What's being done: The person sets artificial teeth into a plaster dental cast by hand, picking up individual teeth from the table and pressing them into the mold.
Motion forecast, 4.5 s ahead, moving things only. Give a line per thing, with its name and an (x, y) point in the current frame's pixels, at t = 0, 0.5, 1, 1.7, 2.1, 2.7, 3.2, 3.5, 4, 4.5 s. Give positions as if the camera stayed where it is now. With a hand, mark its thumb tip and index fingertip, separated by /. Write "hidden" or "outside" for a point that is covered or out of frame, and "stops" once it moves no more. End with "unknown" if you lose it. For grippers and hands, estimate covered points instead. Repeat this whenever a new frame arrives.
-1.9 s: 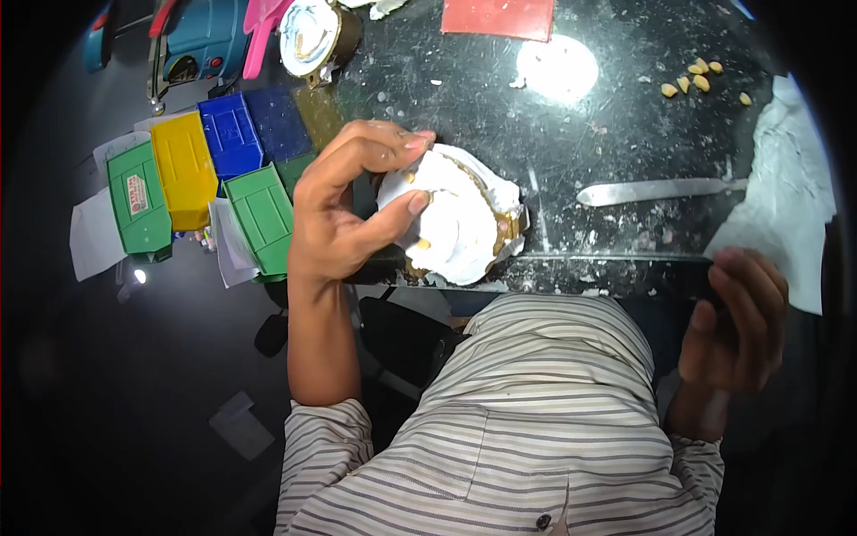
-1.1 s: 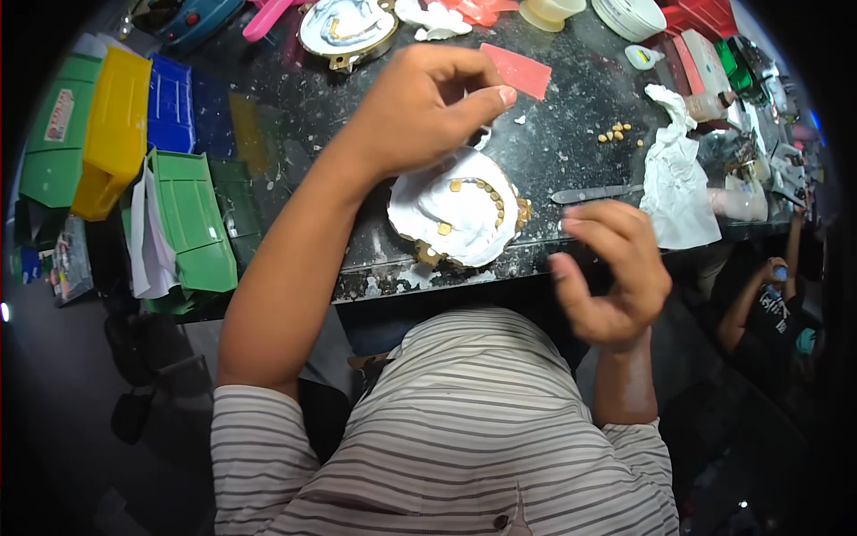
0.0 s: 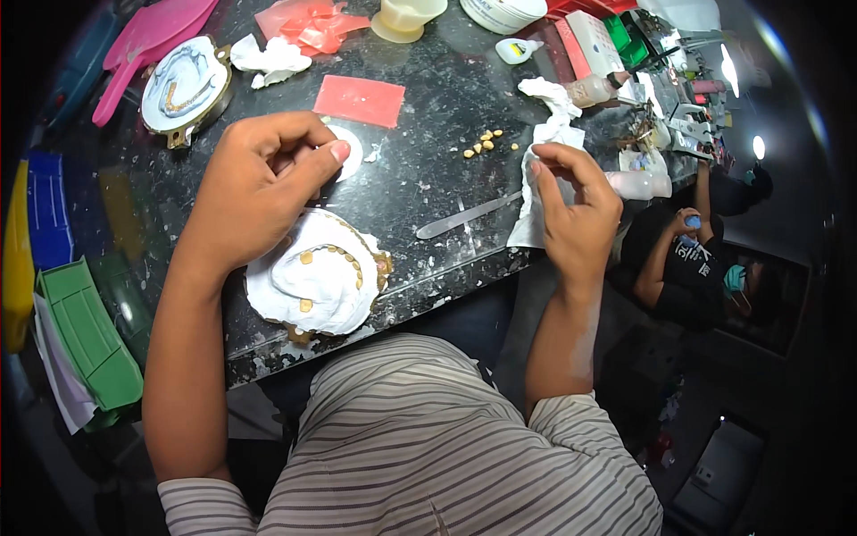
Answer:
brass flask with white plaster cast: (316, 275) (316, 275) (314, 278) (333, 260) (336, 258) (321, 260) (310, 250) stops
large artificial molar tooth: (487, 145) (486, 145) (496, 191) (480, 222) (453, 199) (436, 196) stops
yellowish artificial tooth: (305, 257) (305, 257) (305, 253) (317, 259) (323, 255) (305, 245) (296, 234) (294, 232) (361, 133) (327, 126)
left hand: (343, 156)/(331, 172) (359, 214)/(358, 211) (352, 227)/(326, 222) (318, 205)/(329, 175) (322, 202)/(333, 179) (332, 189)/(344, 171) (320, 111)/(335, 138) (318, 107)/(336, 135) (336, 123)/(343, 130) (334, 122)/(342, 117)
right hand: (538, 166)/(541, 149) (494, 151)/(498, 141) (503, 195)/(512, 169) (502, 219)/(479, 204) (452, 208)/(459, 187) (419, 288)/(403, 268) (306, 243)/(322, 229) (316, 228)/(324, 222) (383, 132)/(385, 114) (353, 125)/(347, 94)

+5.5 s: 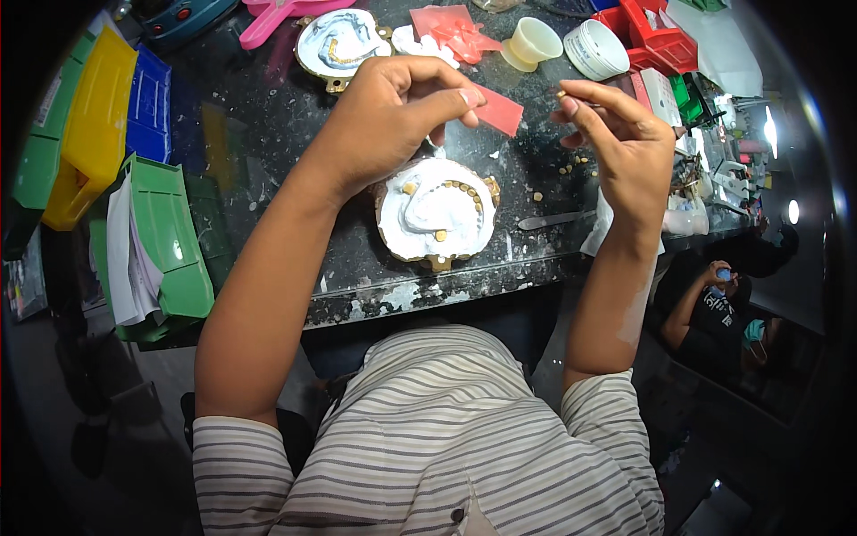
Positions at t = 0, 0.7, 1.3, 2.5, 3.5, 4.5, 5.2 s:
yellowish artificial tooth: (560, 95) (502, 98) hidden (448, 199) hidden hidden hidden
left hand: (478, 99)/(480, 105) (463, 107)/(460, 113) (459, 106)/(458, 111) (447, 120)/(435, 128) (443, 133)/(432, 129) (412, 199)/(431, 164) (403, 218)/(424, 171)
right hand: (570, 100)/(564, 84) (510, 99)/(509, 76) (506, 89)/(498, 68) (475, 201)/(440, 158) (463, 187)/(437, 167) (622, 213)/(634, 203) (633, 237)/(641, 222)

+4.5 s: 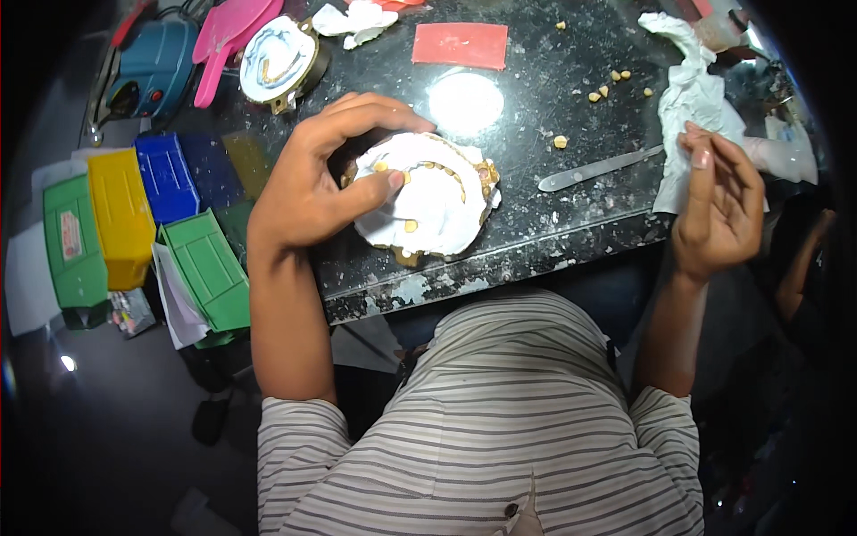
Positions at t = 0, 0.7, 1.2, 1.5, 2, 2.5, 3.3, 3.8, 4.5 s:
brass flask with white plaster cast: (422, 196) (425, 211) (420, 196) (423, 195) (426, 216) stops
small ivory artificial tooth: (648, 91) (648, 91) (648, 91) (648, 91) (672, 103) (601, 192) (589, 206) (578, 215) hidden
left hand: (395, 188)/(419, 137) (388, 212)/(410, 148) (393, 193)/(413, 139) (398, 189)/(419, 137) (410, 158)/(406, 157) (408, 159)/(406, 153) (418, 160)/(411, 149) (418, 164)/(410, 150) (474, 129)/(461, 116)
right hand: (703, 149)/(716, 134) (722, 187)/(732, 162) (695, 141)/(705, 132) (675, 109)/(677, 90) (678, 116)/(678, 101) (607, 203)/(607, 162) (587, 216)/(588, 176) (571, 227)/(581, 186) (649, 99)/(634, 80)

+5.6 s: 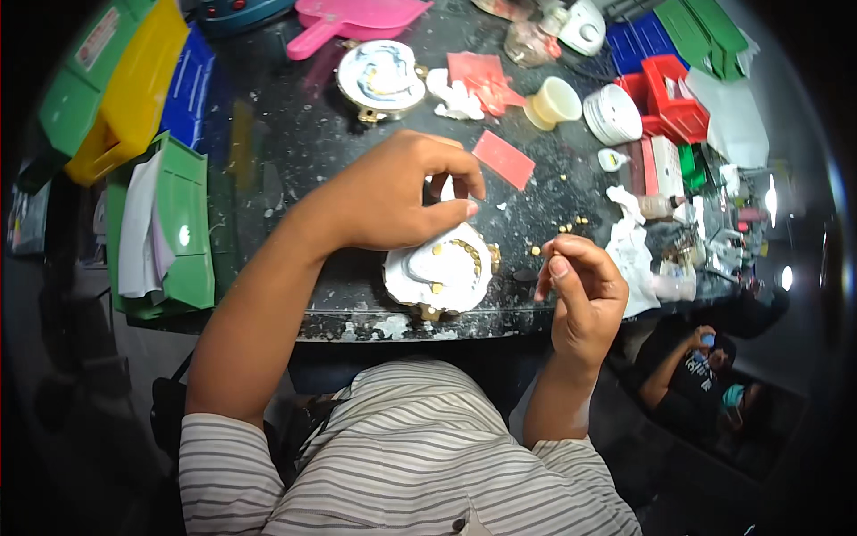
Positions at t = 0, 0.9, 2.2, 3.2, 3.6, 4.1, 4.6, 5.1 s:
brass flask with white plaster cast: (438, 269) (442, 272) (452, 246) (452, 241) (453, 234) (449, 224) (432, 229) (433, 238)
left hand: (466, 213)/(474, 195) (474, 253)/(465, 225) (455, 226)/(483, 186) (459, 229)/(473, 195) (467, 211)/(478, 182) (470, 197)/(462, 171) (457, 196)/(450, 165) (459, 198)/(448, 176)
right hand: (554, 260)/(558, 243) (557, 287)/(551, 268) (561, 277)/(559, 262) (551, 278)/(556, 267) (550, 261)/(558, 252) (539, 254)/(548, 241) (537, 270)/(556, 255) (537, 281)/(555, 264)

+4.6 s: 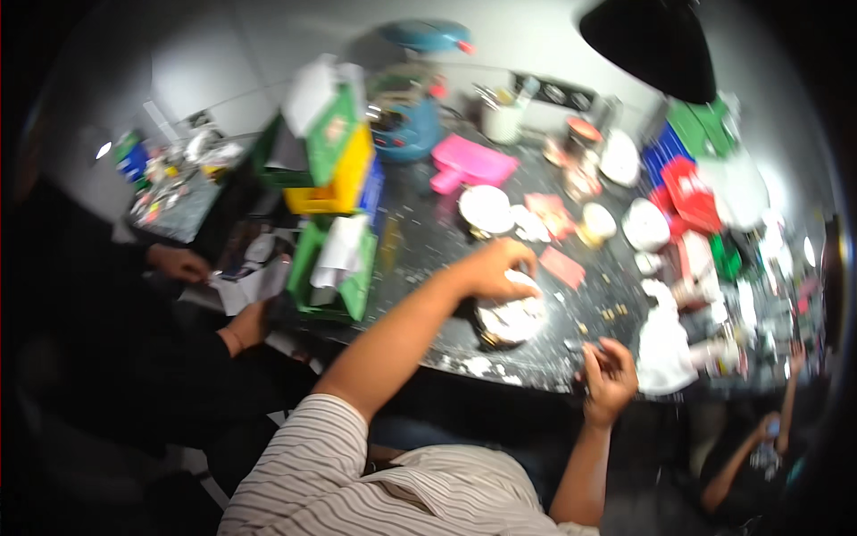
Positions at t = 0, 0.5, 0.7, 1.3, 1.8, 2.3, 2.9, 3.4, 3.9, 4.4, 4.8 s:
small ivory artificial tooth: hidden hidden hidden hidden hidden (599, 346) (554, 351) (564, 334) stops
left hand: (531, 298)/(527, 277) (531, 297)/(525, 283) (526, 289)/(525, 281) (532, 286)/(531, 283) (527, 269)/(538, 264) (534, 296)/(541, 292) (538, 330)/(547, 318) (532, 277)/(536, 270) (547, 273)/(546, 269) (552, 272)/(550, 267) (551, 265)/(549, 260)
right hand: (588, 354)/(602, 341) (586, 359)/(600, 345) (585, 359)/(599, 346) (586, 362)/(599, 349) (598, 357)/(607, 346) (605, 346)/(605, 334) (561, 351)/(572, 339) (606, 307)/(609, 298) (627, 285)/(629, 283) (620, 294)/(622, 288) (614, 296)/(614, 291)

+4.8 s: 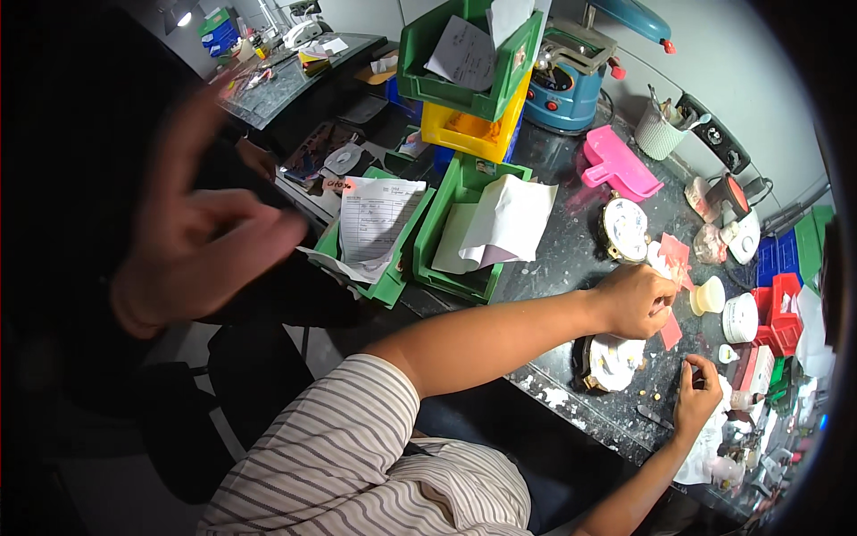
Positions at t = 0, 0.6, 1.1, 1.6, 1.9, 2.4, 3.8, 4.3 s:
folded printed paper form: (375, 225) (375, 225) (375, 225) (375, 225) (365, 225) (420, 144) (511, 249) (386, 245)
left hand: (663, 315)/(662, 308) (664, 313)/(661, 306) (665, 310)/(661, 308) (667, 303)/(664, 305) (673, 330)/(677, 307) (655, 323)/(657, 305) (649, 304)/(645, 301) (661, 318)/(669, 299)
right hand: (689, 366)/(691, 361) (686, 369)/(688, 364) (715, 375)/(718, 366) (417, 364)/(419, 324) (392, 340)/(381, 302) (436, 277)/(445, 202) (672, 287)/(611, 184) (393, 349)/(376, 260)

